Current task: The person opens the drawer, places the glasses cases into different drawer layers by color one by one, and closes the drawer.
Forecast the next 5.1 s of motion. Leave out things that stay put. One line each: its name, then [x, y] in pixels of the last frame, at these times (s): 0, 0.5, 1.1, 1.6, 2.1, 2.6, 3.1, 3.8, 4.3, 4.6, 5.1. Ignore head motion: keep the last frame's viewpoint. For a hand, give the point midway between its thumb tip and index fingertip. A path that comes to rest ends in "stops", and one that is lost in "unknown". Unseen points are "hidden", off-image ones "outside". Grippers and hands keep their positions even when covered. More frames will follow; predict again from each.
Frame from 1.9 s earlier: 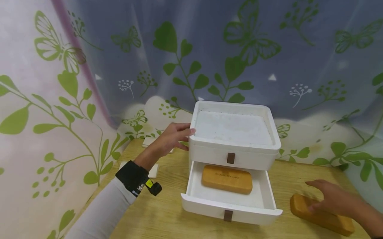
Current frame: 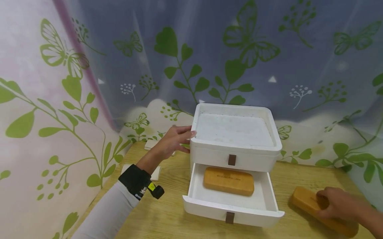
tan glasses case: [324, 212] [326, 201] [319, 193] [291, 188] [265, 188] [249, 190] [239, 195] [233, 196] stops
right hand: [310, 200] [311, 188] [303, 180] [277, 176] [253, 180] [240, 186] [230, 188] [227, 194] stops

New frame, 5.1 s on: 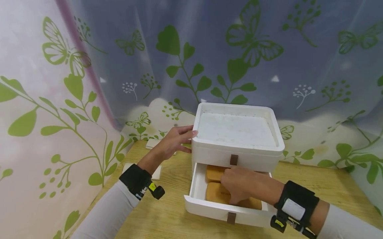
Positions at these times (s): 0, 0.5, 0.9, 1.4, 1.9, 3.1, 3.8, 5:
left hand: [197, 129] [197, 129] [197, 129] [197, 130] [197, 129] [195, 130] [200, 167] [220, 222]
right hand: [230, 194] [230, 194] [227, 183] [252, 145] [276, 128] [273, 136] stops

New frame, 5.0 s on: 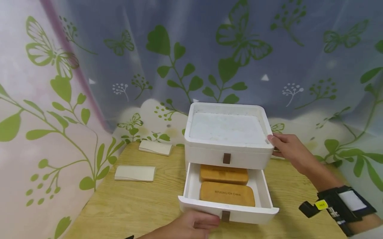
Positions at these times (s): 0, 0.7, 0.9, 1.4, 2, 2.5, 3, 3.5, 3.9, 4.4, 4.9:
white drawer with brown tab: [227, 206] [227, 206] [227, 206] [227, 206] [226, 199] [226, 194] [225, 190] [225, 184] [224, 181] [225, 177] [225, 175]
left hand: [215, 221] [224, 223] [226, 221] [227, 219] [226, 211] [227, 206] [226, 202] [225, 194] [225, 188] [225, 182] [225, 178]

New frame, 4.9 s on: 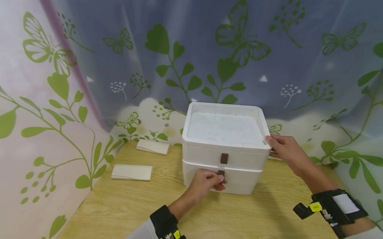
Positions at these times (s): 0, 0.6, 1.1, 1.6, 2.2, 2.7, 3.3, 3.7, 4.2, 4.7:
white drawer with brown tab: [227, 190] [227, 190] [227, 190] [227, 190] [220, 187] [220, 187] [220, 188] [220, 190] [221, 193] [221, 198]
left hand: [223, 178] [222, 176] [217, 179] [212, 183] [217, 183] [219, 185] [219, 187] [219, 192] [219, 198] [219, 208]

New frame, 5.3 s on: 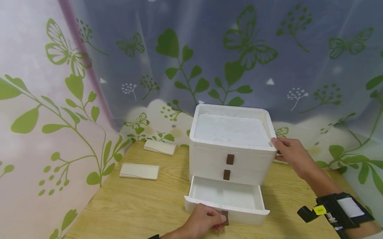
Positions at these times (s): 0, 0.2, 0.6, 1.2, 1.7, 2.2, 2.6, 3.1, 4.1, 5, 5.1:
cream white glasses case: [139, 171] [139, 171] [139, 171] [139, 171] [139, 171] [139, 171] [139, 171] [139, 171] [142, 171] [149, 171] [152, 171]
left hand: [224, 216] [223, 219] [222, 223] [222, 225] [220, 227] [209, 212] [193, 188] [169, 171] [151, 169] [157, 170] [159, 170]

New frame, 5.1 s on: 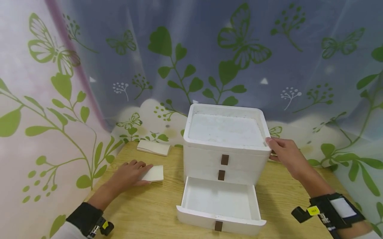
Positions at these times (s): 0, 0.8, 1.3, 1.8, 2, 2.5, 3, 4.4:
cream white glasses case: [145, 173] [174, 179] [199, 187] [220, 194] [222, 196] [221, 195] [222, 194] [219, 192]
left hand: [153, 171] [179, 177] [202, 184] [219, 191] [221, 193] [219, 194] [217, 191] [219, 188]

